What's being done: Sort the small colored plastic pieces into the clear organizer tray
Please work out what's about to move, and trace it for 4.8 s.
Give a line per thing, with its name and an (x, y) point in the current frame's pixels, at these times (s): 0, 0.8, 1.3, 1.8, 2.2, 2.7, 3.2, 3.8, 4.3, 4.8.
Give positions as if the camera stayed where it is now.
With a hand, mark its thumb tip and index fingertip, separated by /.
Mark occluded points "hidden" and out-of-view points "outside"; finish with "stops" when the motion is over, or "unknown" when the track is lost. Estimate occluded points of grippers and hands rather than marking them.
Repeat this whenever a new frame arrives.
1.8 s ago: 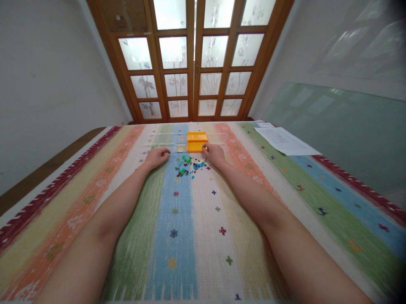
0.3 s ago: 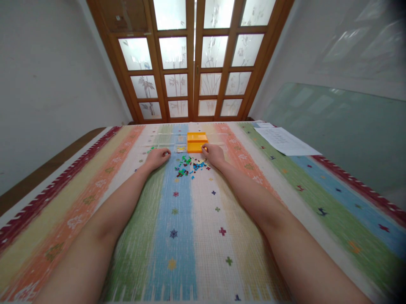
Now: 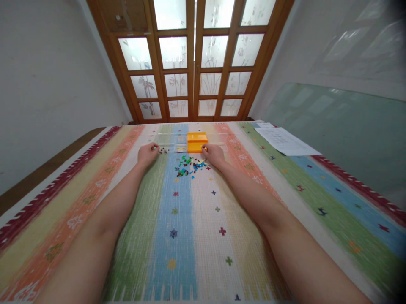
small green plastic piece: (158, 147) (146, 145) (146, 145) (146, 145) hidden hidden hidden hidden hidden hidden
small blue plastic piece: hidden hidden hidden hidden hidden hidden hidden (184, 163) (192, 154) (215, 143)
left hand: (159, 148)/(159, 148) (146, 147)/(147, 146) (146, 147)/(146, 146) (145, 147)/(146, 146) (152, 148)/(153, 147) (166, 154)/(168, 153) (170, 156)/(172, 155) (170, 156)/(172, 155) (172, 157)/(173, 157) (179, 161)/(181, 159)
right hand: (203, 148)/(203, 148) (203, 149)/(203, 149) (203, 149)/(203, 149) (203, 149)/(203, 149) (203, 150)/(203, 149) (203, 150)/(202, 150) (185, 164)/(180, 162) (185, 167)/(184, 168) (193, 154)/(193, 156) (217, 142)/(215, 143)

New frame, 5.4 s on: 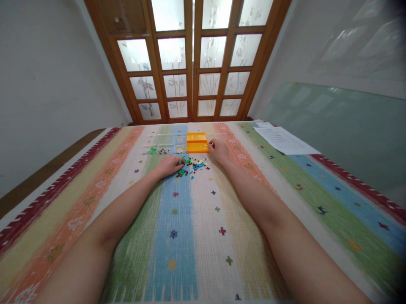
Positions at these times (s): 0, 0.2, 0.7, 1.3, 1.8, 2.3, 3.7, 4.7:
small dark brown plastic piece: (183, 162) (182, 162) (166, 150) (161, 150) hidden hidden hidden hidden
small green plastic piece: hidden hidden hidden hidden hidden (179, 161) (176, 159) (143, 148)
left hand: (183, 165)/(184, 165) (182, 164)/(183, 163) (166, 152)/(166, 152) (161, 151)/(161, 151) (170, 155)/(171, 153) (179, 165)/(179, 164) (176, 162)/(176, 162) (143, 149)/(142, 149)

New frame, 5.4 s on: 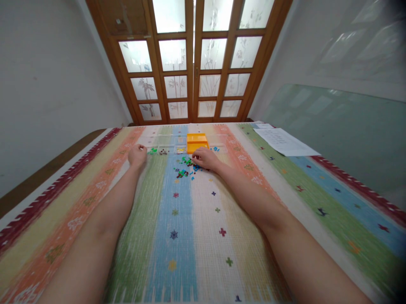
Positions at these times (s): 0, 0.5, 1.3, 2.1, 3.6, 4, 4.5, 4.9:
small dark brown plastic piece: hidden hidden (185, 164) (173, 154) hidden hidden hidden hidden
small green plastic piece: hidden hidden hidden hidden (181, 160) (178, 159) (171, 152) (152, 146)
left hand: (145, 149)/(145, 149) (164, 152)/(164, 153) (185, 167)/(185, 166) (172, 156)/(173, 156) (182, 162)/(185, 160) (178, 161)/(180, 161) (171, 154)/(173, 154) (152, 148)/(153, 146)
right hand: (193, 159)/(193, 160) (190, 166)/(189, 167) (193, 158)/(192, 159) stops

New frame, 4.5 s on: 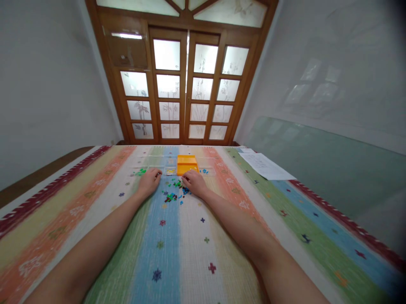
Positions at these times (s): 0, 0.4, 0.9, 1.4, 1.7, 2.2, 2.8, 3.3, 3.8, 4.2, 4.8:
small green plastic piece: (160, 172) (142, 166) (142, 166) hidden hidden hidden hidden hidden hidden hidden hidden
small blue plastic piece: hidden hidden hidden (190, 178) (190, 178) (191, 177) (194, 172) (197, 167) hidden hidden hidden
small blue plastic piece: hidden hidden hidden hidden hidden hidden hidden hidden hidden (189, 177) (196, 168)
left hand: (160, 175)/(162, 175) (141, 168)/(142, 166) (141, 168)/(143, 164) (164, 180)/(167, 178) (166, 183)/(169, 182) (167, 183)/(169, 184) stops
right hand: (182, 178)/(184, 181) (182, 178)/(184, 181) (186, 176)/(185, 178) (194, 181)/(190, 182) (193, 183)/(190, 184) (194, 180)/(191, 181) (195, 174)/(193, 174) (199, 167)/(197, 165) (192, 176)/(190, 175) (191, 179)/(190, 180) (195, 168)/(196, 168)

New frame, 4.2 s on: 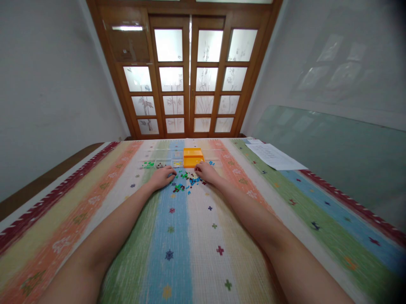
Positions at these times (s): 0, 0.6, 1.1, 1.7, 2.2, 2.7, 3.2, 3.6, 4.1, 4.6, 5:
small blue plastic piece: (195, 170) (202, 161) (201, 159) hidden hidden hidden hidden hidden hidden hidden hidden
small green plastic piece: hidden (176, 175) (176, 173) (159, 161) (147, 161) hidden hidden hidden hidden hidden hidden
small yellow plastic piece: hidden hidden hidden hidden hidden hidden (200, 174) (200, 168) (199, 169) (200, 168) (199, 166)
left hand: (174, 176)/(177, 176) (175, 178)/(177, 178) (175, 175)/(176, 176) (160, 163)/(160, 161) (147, 161)/(145, 158) unknown
right hand: (197, 171)/(196, 172) (201, 160)/(202, 161) (202, 159)/(201, 157) (201, 161)/(200, 160) (199, 162)/(198, 162) (205, 174)/(205, 174) (205, 182)/(202, 179) (204, 174)/(201, 173) (203, 174)/(199, 173) (203, 173)/(201, 173) (201, 168)/(199, 169)

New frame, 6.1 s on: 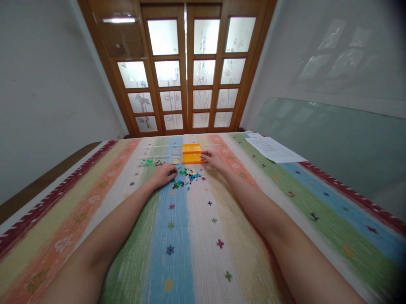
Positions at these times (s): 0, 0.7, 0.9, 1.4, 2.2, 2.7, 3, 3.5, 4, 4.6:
small green plastic piece: (176, 172) (172, 165) (163, 161) (143, 160) hidden hidden hidden hidden hidden hidden
small blue plastic piece: hidden hidden hidden hidden hidden hidden (196, 173) (202, 156) (213, 153) hidden
left hand: (175, 174)/(177, 175) (171, 170)/(173, 168) (163, 164)/(164, 163) (144, 160)/(145, 159) (152, 161)/(155, 158) (173, 171)/(175, 171) (175, 173)/(178, 173) (179, 174)/(182, 175) (187, 180)/(192, 175) (187, 180)/(192, 176)
right hand: (203, 156)/(201, 154) (200, 162)/(198, 163) (199, 165)/(197, 167) (198, 166)/(197, 168) (197, 166)/(197, 169) (200, 174)/(199, 174) (199, 176)/(198, 175) (204, 160)/(203, 160) (215, 155)/(215, 155) (210, 156)/(210, 158)

